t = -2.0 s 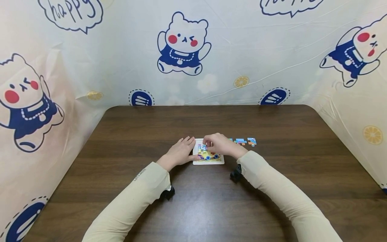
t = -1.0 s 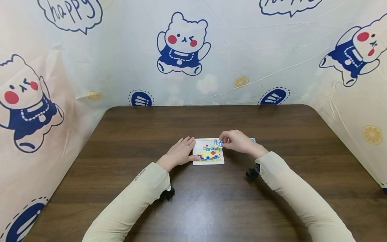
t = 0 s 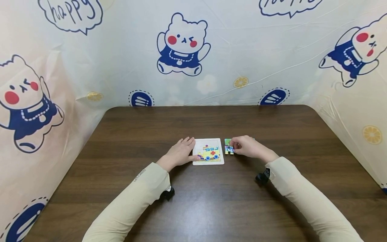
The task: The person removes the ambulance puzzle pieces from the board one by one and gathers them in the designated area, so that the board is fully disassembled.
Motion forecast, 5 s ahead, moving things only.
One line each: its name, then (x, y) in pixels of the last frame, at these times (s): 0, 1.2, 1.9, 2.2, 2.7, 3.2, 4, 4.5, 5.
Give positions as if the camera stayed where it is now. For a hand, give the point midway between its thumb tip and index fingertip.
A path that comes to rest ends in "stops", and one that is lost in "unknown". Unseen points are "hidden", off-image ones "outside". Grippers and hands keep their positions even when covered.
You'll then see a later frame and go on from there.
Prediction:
right hand: (227, 150) (229, 152) (226, 146) (222, 144) (214, 144) (206, 147) (200, 153) stops

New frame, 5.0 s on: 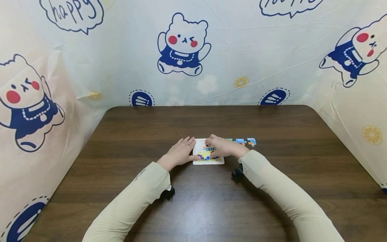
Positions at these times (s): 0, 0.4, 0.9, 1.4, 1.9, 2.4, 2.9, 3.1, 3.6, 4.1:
yellow puzzle piece with red siren: (207, 151) (208, 150) (207, 150) (208, 150) (209, 149) (216, 147) (226, 146) (229, 145) (237, 147) (242, 151)
right hand: (201, 151) (201, 151) (203, 148) (203, 147) (205, 146) (213, 144) (222, 142) (225, 142) (233, 143) (238, 147)

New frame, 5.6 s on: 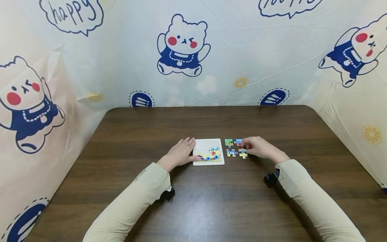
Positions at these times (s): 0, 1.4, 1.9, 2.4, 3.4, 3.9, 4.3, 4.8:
right hand: (239, 150) (219, 144) (213, 149) (210, 153) (209, 152) (209, 152) (209, 150) (213, 147)

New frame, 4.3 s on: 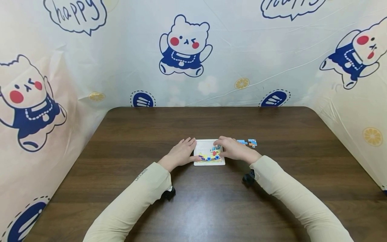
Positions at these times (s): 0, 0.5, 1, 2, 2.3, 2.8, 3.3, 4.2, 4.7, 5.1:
puzzle piece with blue windows and partial red cross: (216, 149) (219, 146) (228, 144) (250, 144) (252, 147) (255, 153) stops
right hand: (210, 150) (214, 148) (222, 146) (243, 146) (248, 148) (251, 153) (251, 154) (248, 148) (233, 145) (219, 146)

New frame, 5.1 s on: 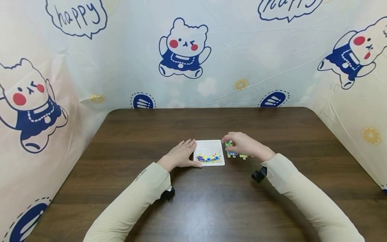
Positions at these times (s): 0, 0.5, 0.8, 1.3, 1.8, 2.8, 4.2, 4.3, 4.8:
yellow and blue front bumper puzzle piece: (200, 159) (200, 159) (200, 159) (200, 159) (200, 159) (201, 158) (221, 158) (224, 159) (232, 163)
right hand: (218, 147) (202, 151) (198, 155) (196, 159) (196, 160) (197, 156) (217, 154) (220, 155) (228, 160)

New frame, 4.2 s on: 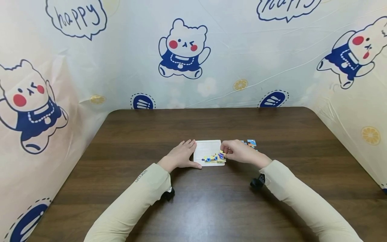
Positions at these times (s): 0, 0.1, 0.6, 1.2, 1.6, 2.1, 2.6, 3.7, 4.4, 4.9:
yellow and blue front bumper puzzle piece: (221, 158) (224, 159) (232, 163) (234, 166) stops
right hand: (217, 154) (220, 155) (228, 160) (230, 163) (230, 163) (230, 164) (229, 163) (210, 157) (206, 161) (206, 161)

